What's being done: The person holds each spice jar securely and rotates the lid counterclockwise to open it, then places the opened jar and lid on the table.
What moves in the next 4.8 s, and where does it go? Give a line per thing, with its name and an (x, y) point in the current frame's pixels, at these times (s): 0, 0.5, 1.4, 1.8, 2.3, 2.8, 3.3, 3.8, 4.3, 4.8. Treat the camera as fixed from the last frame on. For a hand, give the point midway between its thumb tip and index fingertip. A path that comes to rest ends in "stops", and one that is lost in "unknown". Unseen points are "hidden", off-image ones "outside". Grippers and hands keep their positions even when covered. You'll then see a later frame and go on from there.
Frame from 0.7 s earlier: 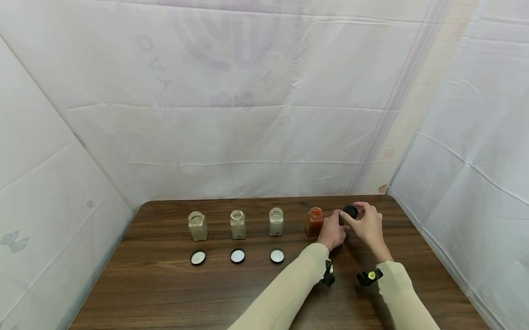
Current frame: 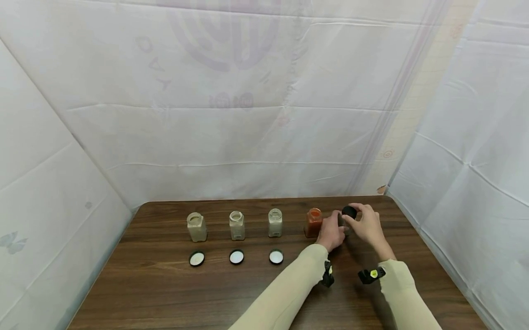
black jar lid with cream lining: (350, 212) (350, 211) (350, 212) (351, 212) (352, 211) (358, 211) (359, 212) stops
right hand: (341, 211) (341, 211) (343, 210) (342, 210) (344, 210) (349, 210) (351, 212) (352, 212) stops

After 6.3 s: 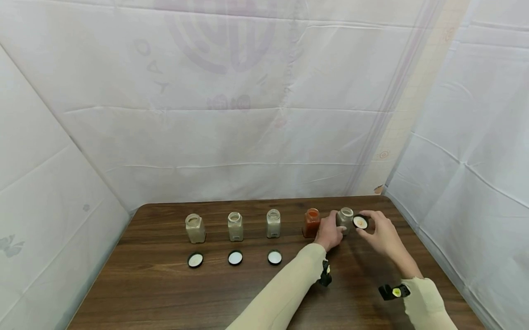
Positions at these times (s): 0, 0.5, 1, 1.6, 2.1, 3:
black jar lid with cream lining: (360, 222) (359, 226) (356, 231) (352, 241) (348, 246) (347, 249)
right hand: (353, 222) (352, 227) (349, 231) (345, 242) (341, 248) (340, 252)

